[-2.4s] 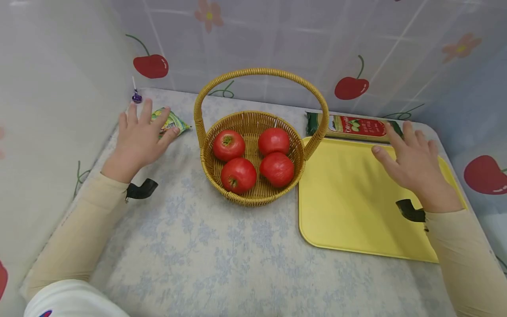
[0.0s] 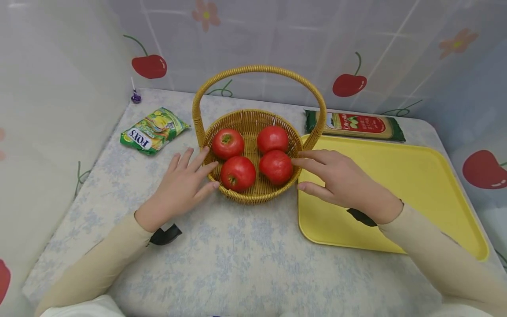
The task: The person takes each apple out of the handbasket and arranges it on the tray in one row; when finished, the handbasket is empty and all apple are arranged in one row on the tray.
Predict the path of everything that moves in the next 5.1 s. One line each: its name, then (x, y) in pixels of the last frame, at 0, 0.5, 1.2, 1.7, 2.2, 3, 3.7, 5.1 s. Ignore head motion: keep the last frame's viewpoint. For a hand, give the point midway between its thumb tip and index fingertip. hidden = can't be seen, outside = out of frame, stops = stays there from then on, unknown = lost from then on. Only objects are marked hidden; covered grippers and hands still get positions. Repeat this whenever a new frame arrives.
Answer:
red apple: (238, 173) (238, 173) (238, 173) (238, 173) (235, 173) (234, 175) (236, 170) (278, 167)
right hand: (298, 176) (256, 175) (232, 178) (230, 180) (228, 179) (227, 178) (228, 174) (273, 174)

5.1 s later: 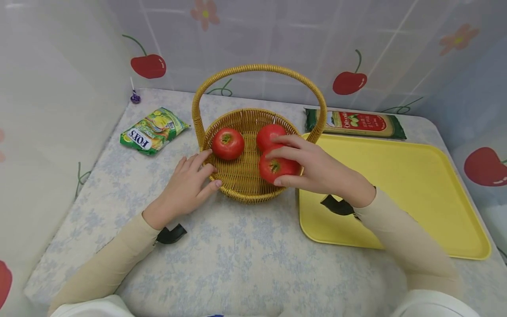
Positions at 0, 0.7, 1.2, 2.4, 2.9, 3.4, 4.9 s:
red apple: (279, 166) (318, 174) (344, 168) (341, 156) (337, 155) (327, 159) (319, 162)
right hand: (273, 173) (315, 181) (343, 169) (344, 147) (340, 145) (330, 150) (325, 153)

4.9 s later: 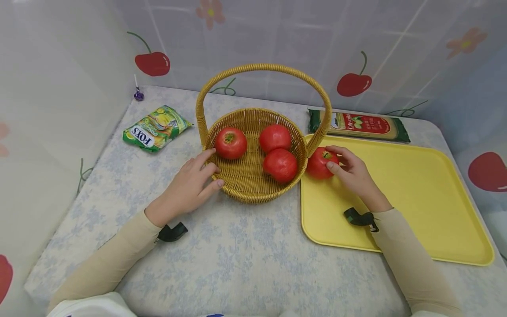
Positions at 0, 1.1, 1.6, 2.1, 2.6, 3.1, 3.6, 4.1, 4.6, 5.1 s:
right hand: (328, 155) (335, 150) (350, 145) (328, 157) (282, 170) (271, 167) (266, 164) stops

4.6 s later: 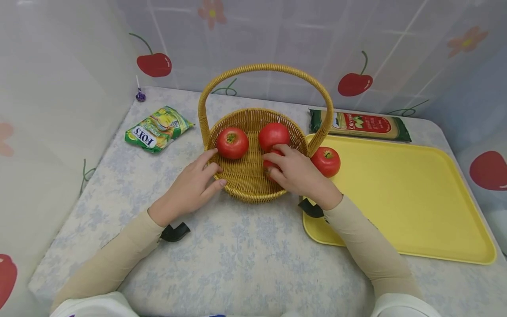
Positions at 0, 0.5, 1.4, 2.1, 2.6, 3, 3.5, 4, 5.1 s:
red apple: (277, 166) (276, 169) (275, 171) (274, 168) (274, 167) (275, 166) (294, 165) (322, 171) (364, 162)
right hand: (268, 165) (267, 165) (266, 171) (267, 169) (269, 167) (272, 166) (291, 166) (322, 170) (369, 155)

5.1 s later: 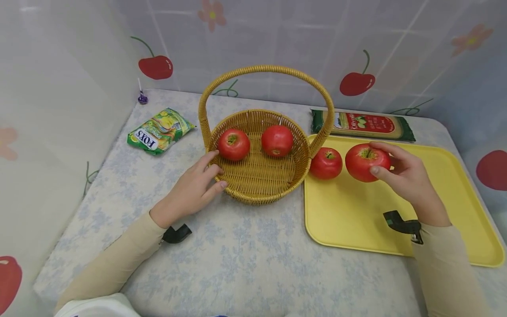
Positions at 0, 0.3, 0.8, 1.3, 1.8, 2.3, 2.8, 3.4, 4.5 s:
right hand: (372, 156) (370, 154) (366, 157) (363, 160) (368, 159) (366, 160) (367, 160) (374, 156) (350, 158)

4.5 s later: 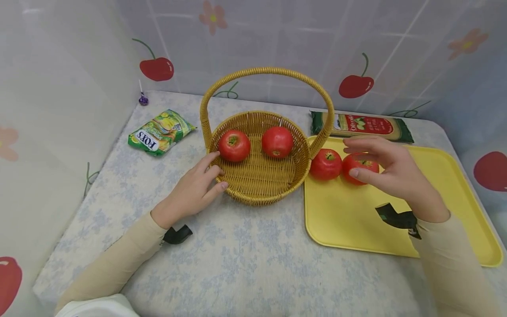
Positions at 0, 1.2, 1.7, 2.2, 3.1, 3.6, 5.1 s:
right hand: (349, 158) (262, 143) (236, 141) (229, 146) (228, 149) stops

